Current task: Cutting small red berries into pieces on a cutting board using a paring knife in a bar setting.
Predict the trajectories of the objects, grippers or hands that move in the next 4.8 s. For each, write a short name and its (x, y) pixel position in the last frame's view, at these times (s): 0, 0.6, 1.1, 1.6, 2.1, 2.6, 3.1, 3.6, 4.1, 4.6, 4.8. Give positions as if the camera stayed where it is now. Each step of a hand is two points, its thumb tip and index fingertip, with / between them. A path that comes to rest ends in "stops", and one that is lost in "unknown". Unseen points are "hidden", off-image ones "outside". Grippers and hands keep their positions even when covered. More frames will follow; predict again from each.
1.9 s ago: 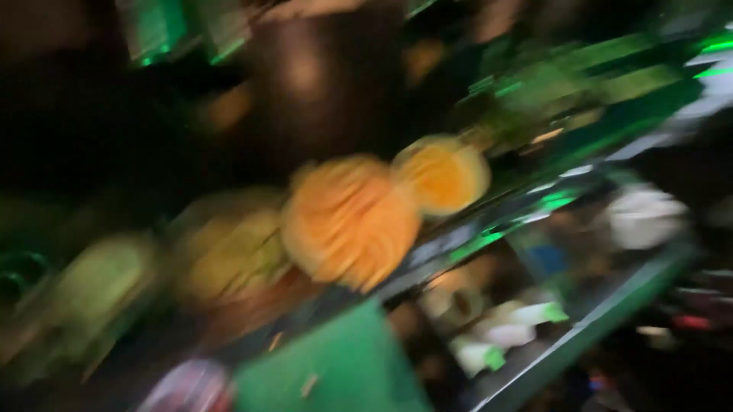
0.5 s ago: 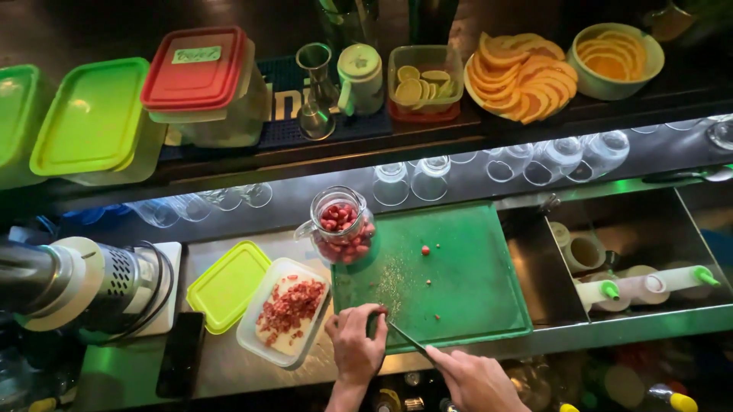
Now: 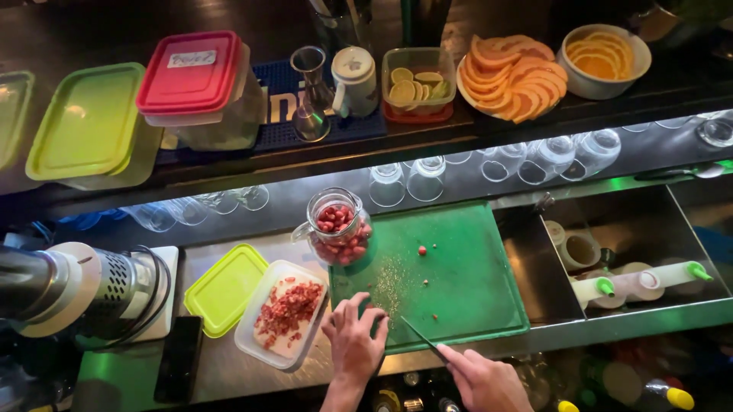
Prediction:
paring knife: (432, 346) (424, 338) (415, 339) (414, 338) (416, 344) (408, 336) (435, 348) (417, 336) (418, 338) (409, 340) (409, 340)
right hand: (453, 369)/(440, 345) (447, 364)/(430, 337) (441, 372)/(418, 337) (436, 370)/(419, 337) (442, 381)/(424, 344) (434, 370)/(413, 336) (456, 382)/(442, 349) (434, 369)/(423, 335) (433, 373)/(424, 338) (425, 379)/(414, 344) (425, 380)/(413, 341)

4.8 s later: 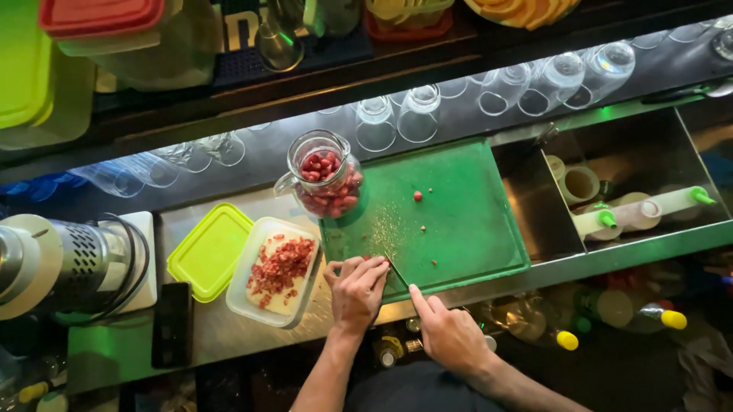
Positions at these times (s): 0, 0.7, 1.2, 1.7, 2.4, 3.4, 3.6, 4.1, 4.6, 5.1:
paring knife: (407, 285) (405, 288) (405, 279) (395, 276) (396, 283) (323, 244) (322, 243) (434, 263) (449, 277) (428, 288)
small red berry: hidden hidden hidden hidden hidden hidden hidden (386, 261) (361, 261) (361, 261)
chopped red berry pieces: hidden (367, 256) (368, 258) (383, 260) (383, 261) (291, 235) (287, 250) hidden hidden hidden
left hand: (388, 268)/(389, 264) (387, 268)/(388, 264) (387, 268)/(387, 263) (385, 268)/(387, 264) (383, 268)/(383, 265) (367, 274)/(352, 256) (378, 276)/(372, 273) (385, 269)/(382, 264) (302, 271)/(290, 262) (344, 273)/(345, 261)
right hand: (425, 323)/(412, 286) (421, 323)/(410, 288) (424, 315)/(410, 280) (416, 310)/(399, 276) (413, 321)/(400, 284) (337, 256)/(337, 241) (338, 245)/(337, 240) (457, 277)/(454, 267) (469, 292)/(462, 279) (453, 315)/(441, 292)

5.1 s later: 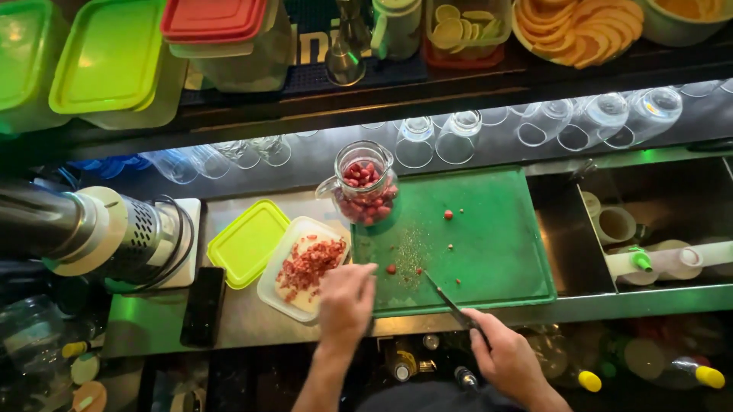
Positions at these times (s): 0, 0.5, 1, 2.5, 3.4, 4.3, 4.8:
paring knife: (451, 304) (448, 299) (430, 288) (423, 285) (418, 286) (420, 292) (417, 294)
small red berry: (391, 269) (401, 272) (406, 277) stops
left hand: (373, 277)/(375, 266) (395, 278)/(398, 262) (403, 284)/(404, 274) stops
right hand: (474, 335)/(464, 311) (469, 324)/(453, 296) (458, 306)/(429, 283) (456, 310)/(428, 283) (449, 308)/(420, 282) (435, 321)/(425, 292) (431, 329)/(423, 297)

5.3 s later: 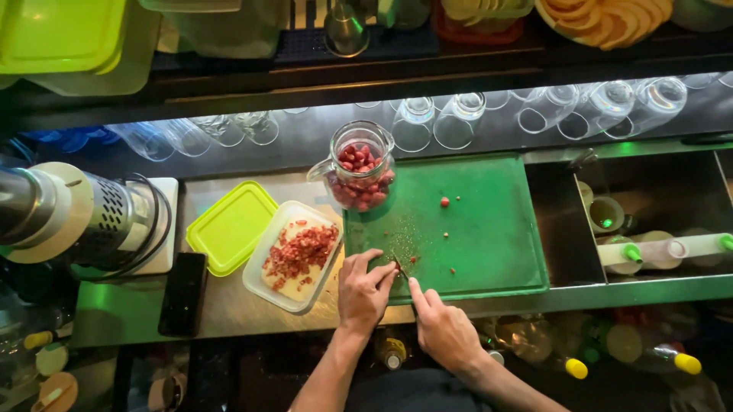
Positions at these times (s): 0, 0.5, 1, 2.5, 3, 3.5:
paring knife: (407, 278) (406, 281) (406, 285) (427, 273) (498, 288) (431, 257)
left hand: (395, 271)/(394, 263) (392, 270)/(392, 263) (390, 270)/(389, 266) (302, 276)/(296, 274) (359, 281)/(355, 271) (352, 295)/(352, 285)
right hand: (424, 317)/(412, 279) (422, 321)/(411, 284) (422, 325)/(411, 288) (440, 286)/(437, 277) (522, 296)/(510, 290) (459, 258)/(438, 255)

